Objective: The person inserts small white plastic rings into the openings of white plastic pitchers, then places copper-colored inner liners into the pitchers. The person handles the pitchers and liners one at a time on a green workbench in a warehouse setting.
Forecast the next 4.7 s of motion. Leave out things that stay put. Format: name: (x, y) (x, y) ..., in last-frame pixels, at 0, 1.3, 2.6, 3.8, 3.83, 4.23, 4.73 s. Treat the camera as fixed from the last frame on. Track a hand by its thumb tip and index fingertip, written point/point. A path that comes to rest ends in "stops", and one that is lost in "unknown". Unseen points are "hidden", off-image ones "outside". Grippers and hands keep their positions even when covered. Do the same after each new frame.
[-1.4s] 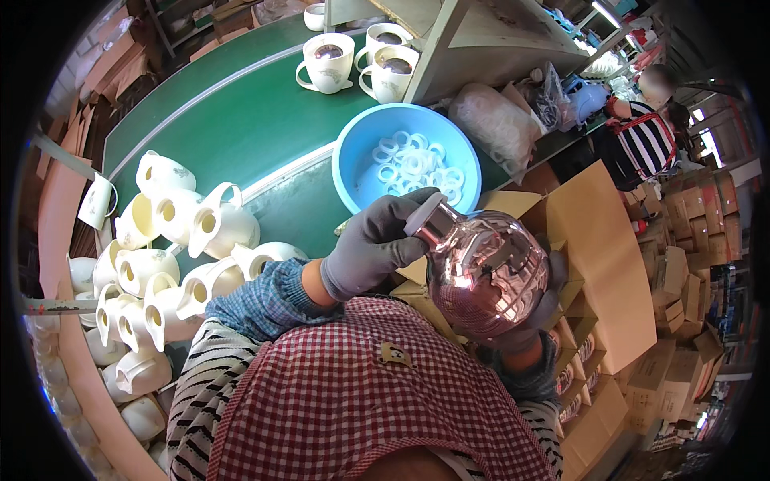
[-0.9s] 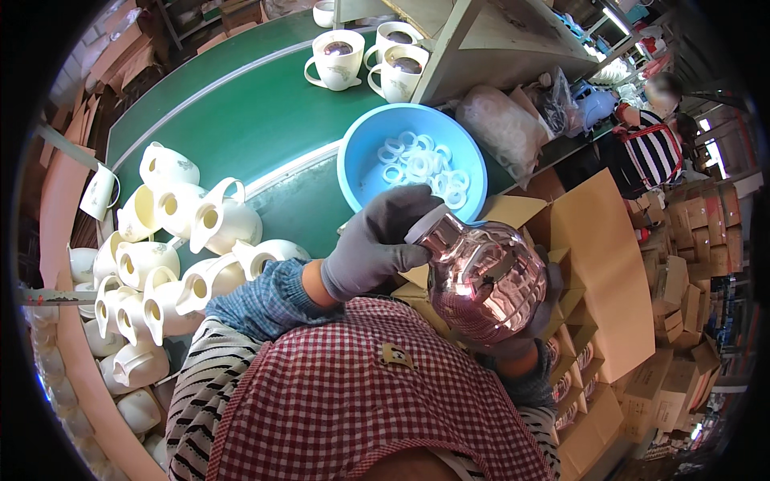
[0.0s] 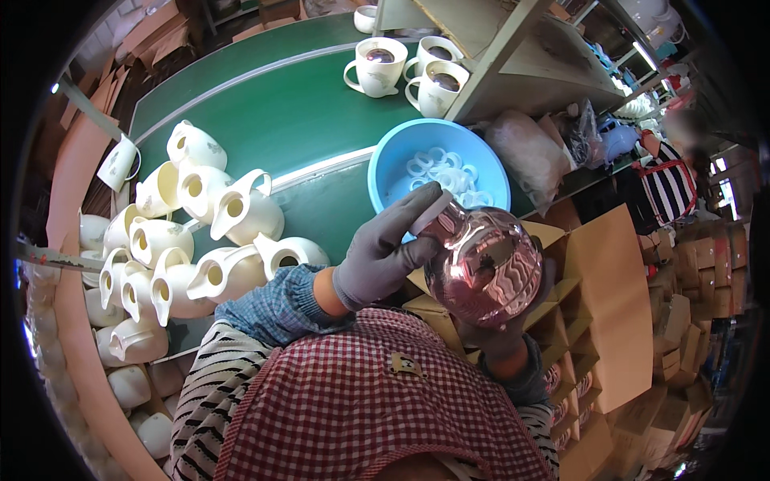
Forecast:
copper-colored liner: (481, 262) (436, 226) (426, 287) (397, 90) stops
white plastic ring: (430, 213) (397, 201) hidden hidden hidden hidden hidden
white plastic pitcher: (247, 214) (287, 180) (441, 290) (395, 99) stops
left hand: (432, 252)/(435, 192) (224, 216)/(227, 179) (371, 322)/(394, 292) (338, 256)/(338, 232) (338, 257)/(338, 233) (325, 259)/(331, 233) (398, 186)/(405, 182)
right hand: (446, 316)/(541, 261) (485, 241)/(453, 214) (423, 296)/(432, 254) (401, 113)/(385, 96) (399, 114)/(383, 97) (428, 117)/(432, 93) (543, 335)/(543, 317)

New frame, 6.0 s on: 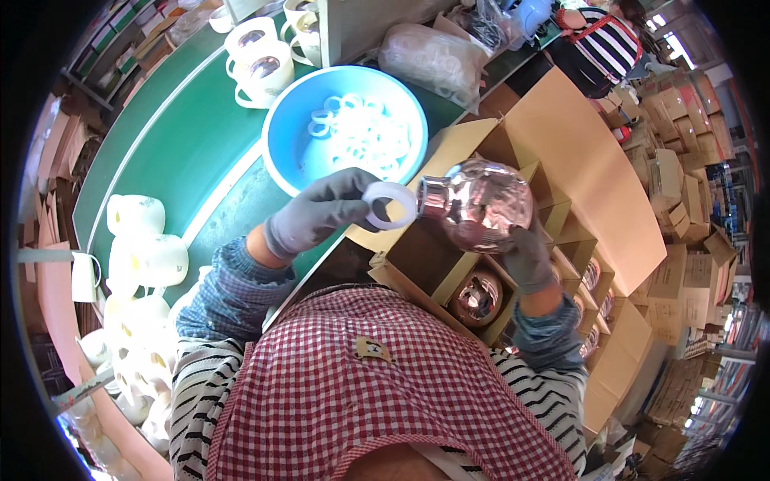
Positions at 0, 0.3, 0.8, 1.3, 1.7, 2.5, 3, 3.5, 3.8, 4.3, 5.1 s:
copper-colored liner: (484, 206) (442, 214) (391, 224) (350, 214) (355, 199) (304, 250) (309, 256) (318, 260) (315, 254) (242, 138) (212, 78)
white plastic ring: (389, 206) (375, 220) (328, 213) (302, 218) (308, 202) hidden hidden hidden hidden hidden hidden
white plastic pitcher: (246, 281) (246, 281) (246, 281) (246, 281) (250, 246) (338, 236) (343, 243) (346, 246) (339, 241) (300, 206) (218, 82)
left hand: (363, 202)/(380, 191) (363, 212)/(369, 201) (314, 201)/(330, 183) (260, 298)/(237, 254) (219, 292)/(207, 271) (294, 318)/(274, 281) (293, 320)/(271, 289) (291, 318)/(270, 295) (295, 312)/(283, 289) (258, 274)/(224, 262) (222, 314)/(207, 284)
right hand: (514, 236)/(506, 177) (491, 231)/(459, 205) (395, 288)/(448, 179) (397, 238)/(377, 204) (414, 193)/(375, 187) (354, 270)/(351, 233) (354, 262)/(355, 218) (356, 255)/(358, 211) (356, 252)/(357, 209) (362, 228)/(354, 196) (225, 92)/(204, 87)

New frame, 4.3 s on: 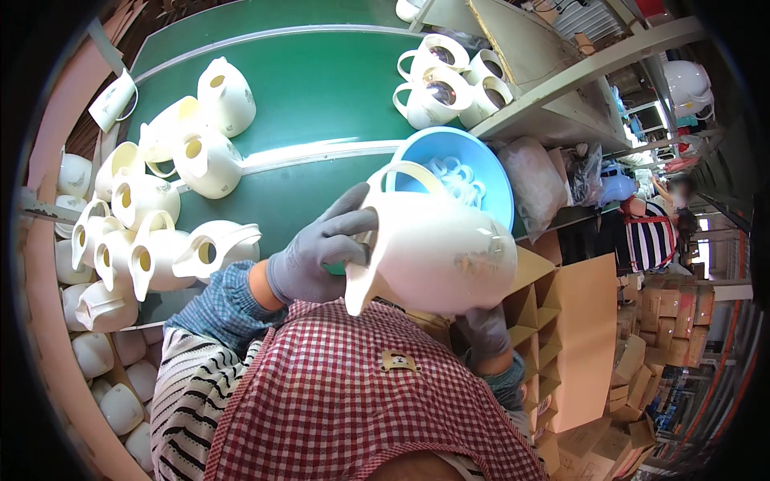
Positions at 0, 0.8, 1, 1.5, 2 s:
copper-colored liner: (410, 147) (381, 51) (382, 51) (390, 44) (390, 44)
white plastic pitcher: (433, 251) (381, 58) stops
left hand: (371, 282)/(366, 257) (269, 275)/(274, 237) (273, 271)/(278, 232) (429, 188)/(442, 173) (429, 163)/(424, 158)
right hand: (464, 300)/(467, 271) (382, 74)/(370, 53) (389, 76)/(383, 45) (548, 240)/(556, 220) (511, 404)/(522, 396)

